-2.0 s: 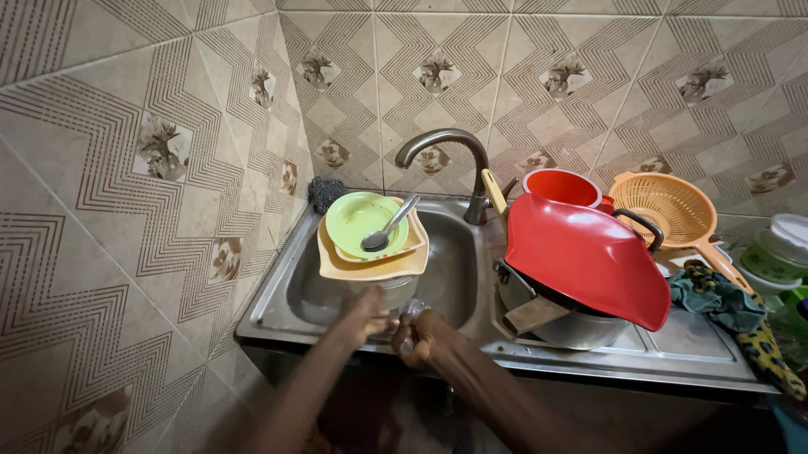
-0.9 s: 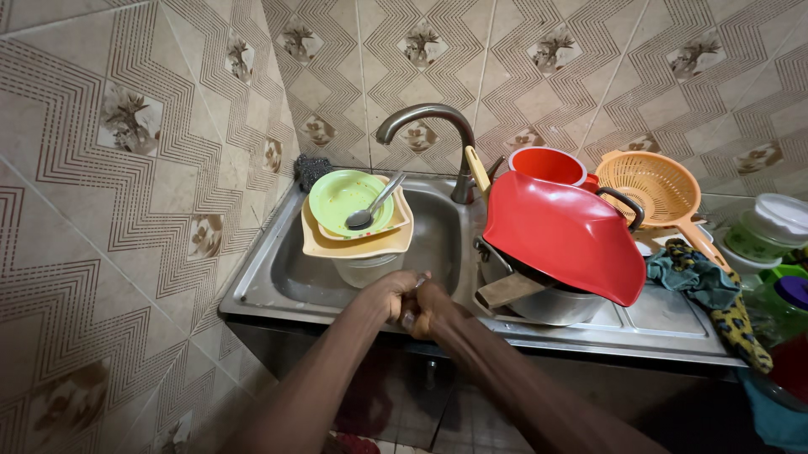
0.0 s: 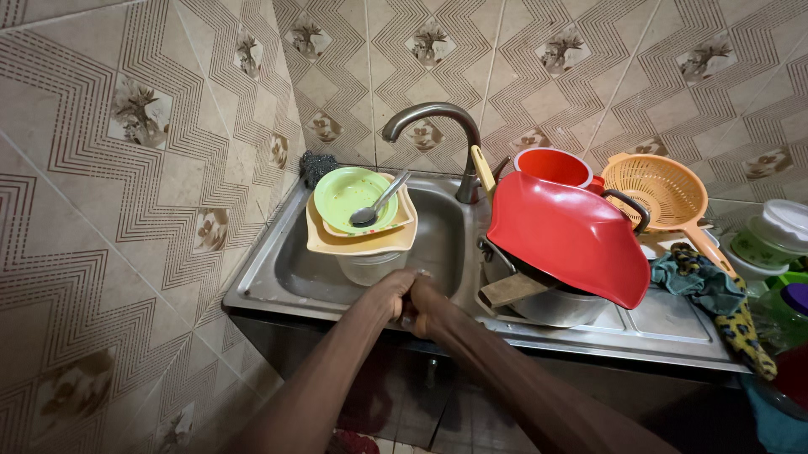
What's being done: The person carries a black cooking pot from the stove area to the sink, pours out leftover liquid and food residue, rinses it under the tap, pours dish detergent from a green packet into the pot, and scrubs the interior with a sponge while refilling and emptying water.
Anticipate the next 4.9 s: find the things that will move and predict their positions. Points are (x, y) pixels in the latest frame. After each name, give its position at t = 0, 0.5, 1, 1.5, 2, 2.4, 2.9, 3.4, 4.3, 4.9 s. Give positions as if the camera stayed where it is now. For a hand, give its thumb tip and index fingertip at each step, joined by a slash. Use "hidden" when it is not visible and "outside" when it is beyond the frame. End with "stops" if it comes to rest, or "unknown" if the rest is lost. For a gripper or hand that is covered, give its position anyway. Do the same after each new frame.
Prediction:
crumpled clear plastic wrapper: (409, 310) (406, 306) (412, 308) (412, 283) (405, 282) hidden hidden hidden (585, 177) (687, 230)
stack of yellow plates with green bowl and spoons: (361, 209) (361, 209) (361, 209) (361, 209) (361, 209) (361, 209) (361, 209) (345, 212) (458, 173) (570, 214)
left hand: (426, 273)/(429, 285) (418, 272)/(419, 284) (421, 277)/(405, 290) (408, 282)/(402, 260) (381, 280)/(377, 270) (324, 237)/(294, 233) (311, 228)/(313, 238) (287, 239)/(294, 246) (385, 211)/(396, 221) (496, 230)/(473, 251)
right hand: (415, 276)/(397, 288) (427, 266)/(393, 286) (413, 294)/(404, 294) (411, 275)/(405, 274) (397, 270)/(395, 271) (406, 272)/(412, 272) (409, 261)/(408, 263) (402, 243)/(394, 257) (553, 207)/(558, 194) (653, 255)/(671, 255)

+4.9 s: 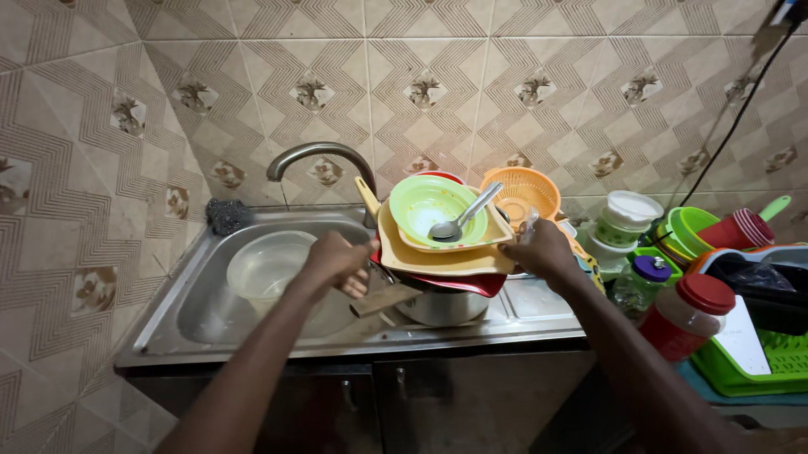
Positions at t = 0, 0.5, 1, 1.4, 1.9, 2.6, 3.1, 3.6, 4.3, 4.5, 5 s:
crumpled clear plastic wrapper: (528, 227) (534, 238) (541, 245) (540, 275) (539, 311) stops
stack of yellow plates with green bowl and spoons: (444, 226) (447, 226) (462, 225) (446, 225) stops
clear plastic tub: (271, 271) (271, 271) (271, 271) (271, 271) (271, 271) (271, 271) (259, 269) (240, 237) (242, 243) (239, 246) (233, 247)
steel pot: (441, 301) (441, 301) (457, 292) (454, 292) (429, 292) stops
left hand: (377, 245)/(363, 267) (385, 257)/(397, 265) (425, 263)/(423, 264) (416, 272)/(422, 284) (399, 296)/(399, 297) (289, 294)/(294, 297) (232, 281)/(237, 289) (230, 251)/(220, 244) (237, 271)/(233, 271) (229, 263)/(236, 259) (213, 266)/(213, 259)
right hand: (505, 250)/(521, 249) (514, 261)/(519, 255) (523, 265)/(532, 273) (544, 268)/(554, 282) (531, 284)/(562, 278) (350, 242)/(366, 213) (273, 294)/(298, 274) (257, 315)/(287, 294) (263, 323)/(294, 301) (258, 307)/(290, 288) (536, 258)/(549, 254)

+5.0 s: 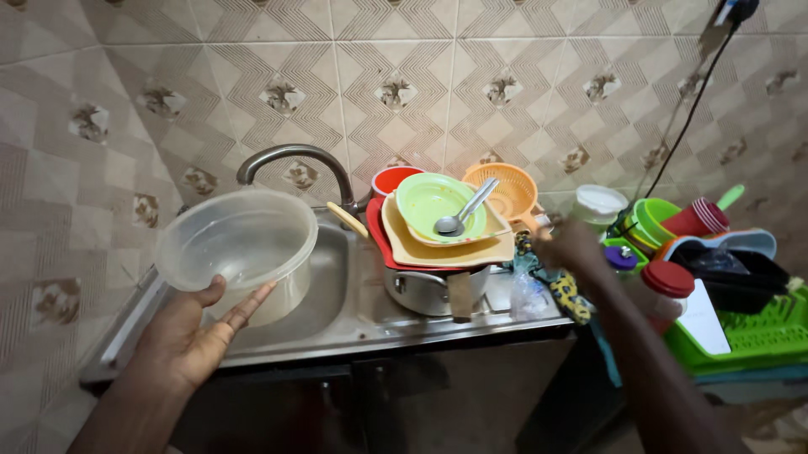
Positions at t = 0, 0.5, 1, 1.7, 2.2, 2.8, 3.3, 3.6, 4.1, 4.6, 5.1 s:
crumpled clear plastic wrapper: (529, 296) (551, 245) (611, 254) (629, 259) (643, 262) (723, 273) (765, 327) outside outside outside outside
clear plastic tub: (240, 256) (327, 203) (607, 181) (574, 301) (600, 312) (585, 261) (591, 256) (558, 271) stops
teal and leopard-print cloths: (555, 284) (555, 284) (555, 284) (555, 284) (608, 256) (670, 259) (692, 311) (782, 306) (749, 341) stops
left hand: (224, 278)/(218, 271) (312, 232)/(301, 205) (586, 201)/(571, 193) (535, 317)/(530, 310) (556, 330)/(549, 324) (556, 276)/(549, 263) (574, 273)/(569, 295) (639, 331)/(619, 347) (631, 374)/(622, 370) outside outside
right hand: (532, 242)/(542, 237) (547, 259)/(555, 254) (591, 271)/(611, 263) (552, 256)/(559, 256) (626, 270)/(612, 255) (711, 256)/(694, 247) (751, 311)/(732, 306) outside outside outside outside

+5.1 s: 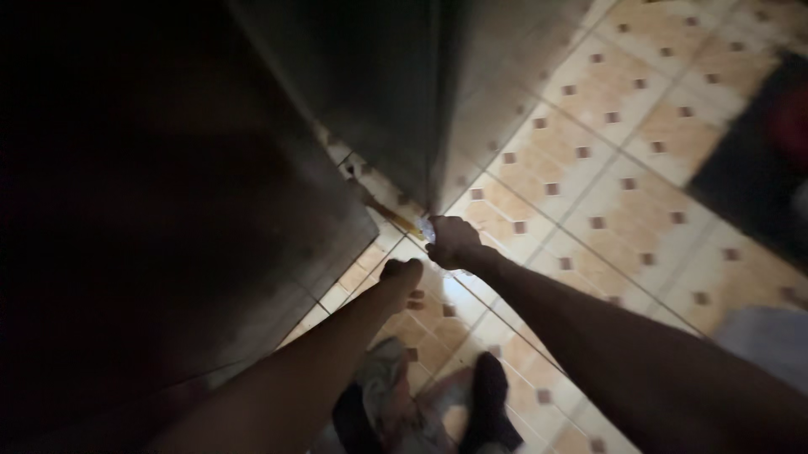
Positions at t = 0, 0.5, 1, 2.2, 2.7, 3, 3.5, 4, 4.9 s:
crumpled clear plastic wrapper: (427, 230) (472, 274) (505, 305) (496, 296) (508, 153) hidden hidden hidden hidden
wooden spatula: (391, 217) (389, 224) (475, 262) (529, 216) outside hidden hidden hidden hidden
small knife: hidden hidden (372, 162) (460, 226) outside hidden hidden hidden hidden
left hand: (419, 264)/(418, 271) (413, 254)/(401, 253) (419, 232)/(409, 219) (472, 246)/(462, 243) (479, 23)/(463, 7) unknown
right hand: (430, 248)/(431, 225) (418, 257)/(415, 231) (509, 320)/(520, 307) (482, 279)/(482, 279) (498, 80)/(499, 83) unknown

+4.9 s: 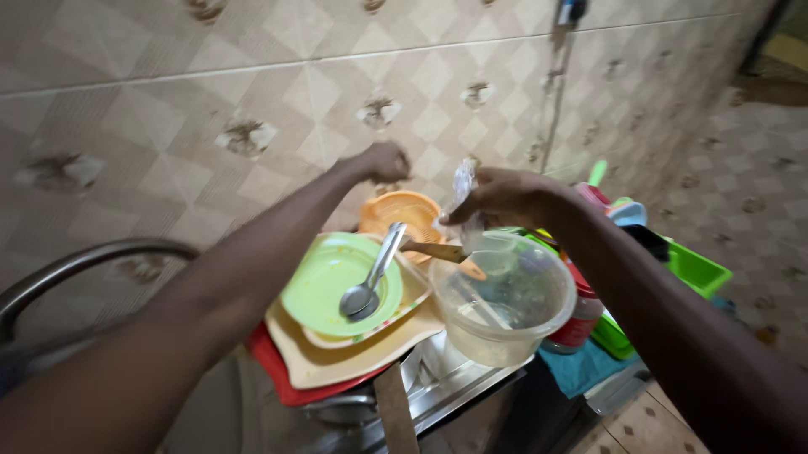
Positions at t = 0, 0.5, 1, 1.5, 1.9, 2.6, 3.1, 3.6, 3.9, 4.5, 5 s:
crumpled clear plastic wrapper: (466, 202) (278, 205) (252, 450) hidden hidden hidden hidden hidden hidden hidden hidden
left hand: (410, 179)/(407, 170) (242, 164)/(228, 198) (230, 439)/(233, 432) (324, 452)/(315, 432) (294, 449)/(262, 409) outside outside outside outside outside outside
right hand: (447, 217)/(452, 214) (264, 224)/(264, 216) outside/(270, 397) outside outside outside outside outside outside outside outside

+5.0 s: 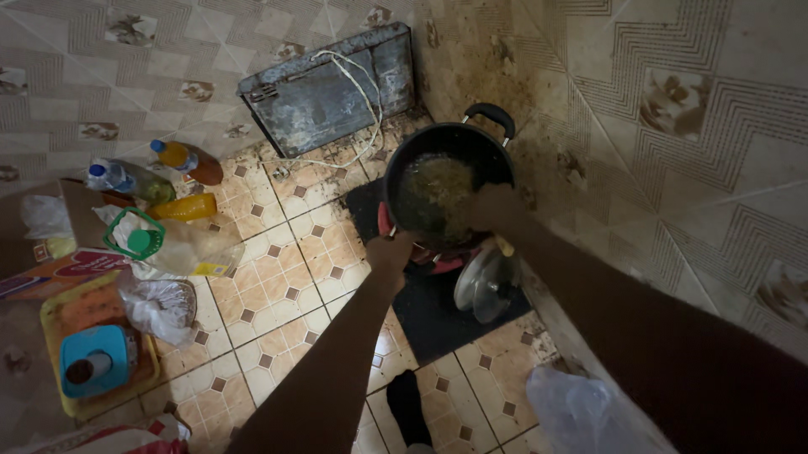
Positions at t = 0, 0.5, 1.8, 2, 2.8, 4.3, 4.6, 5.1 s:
black cooking pot: (448, 184) (438, 197) outside outside hidden hidden hidden hidden
black ladle with cream handle: (473, 221) (451, 220) outside outside hidden hidden hidden hidden
left hand: (412, 233)/(414, 238) (408, 241)/(409, 247) outside outside unknown
right hand: (464, 212)/(474, 208) (476, 242)/(477, 230) outside unknown

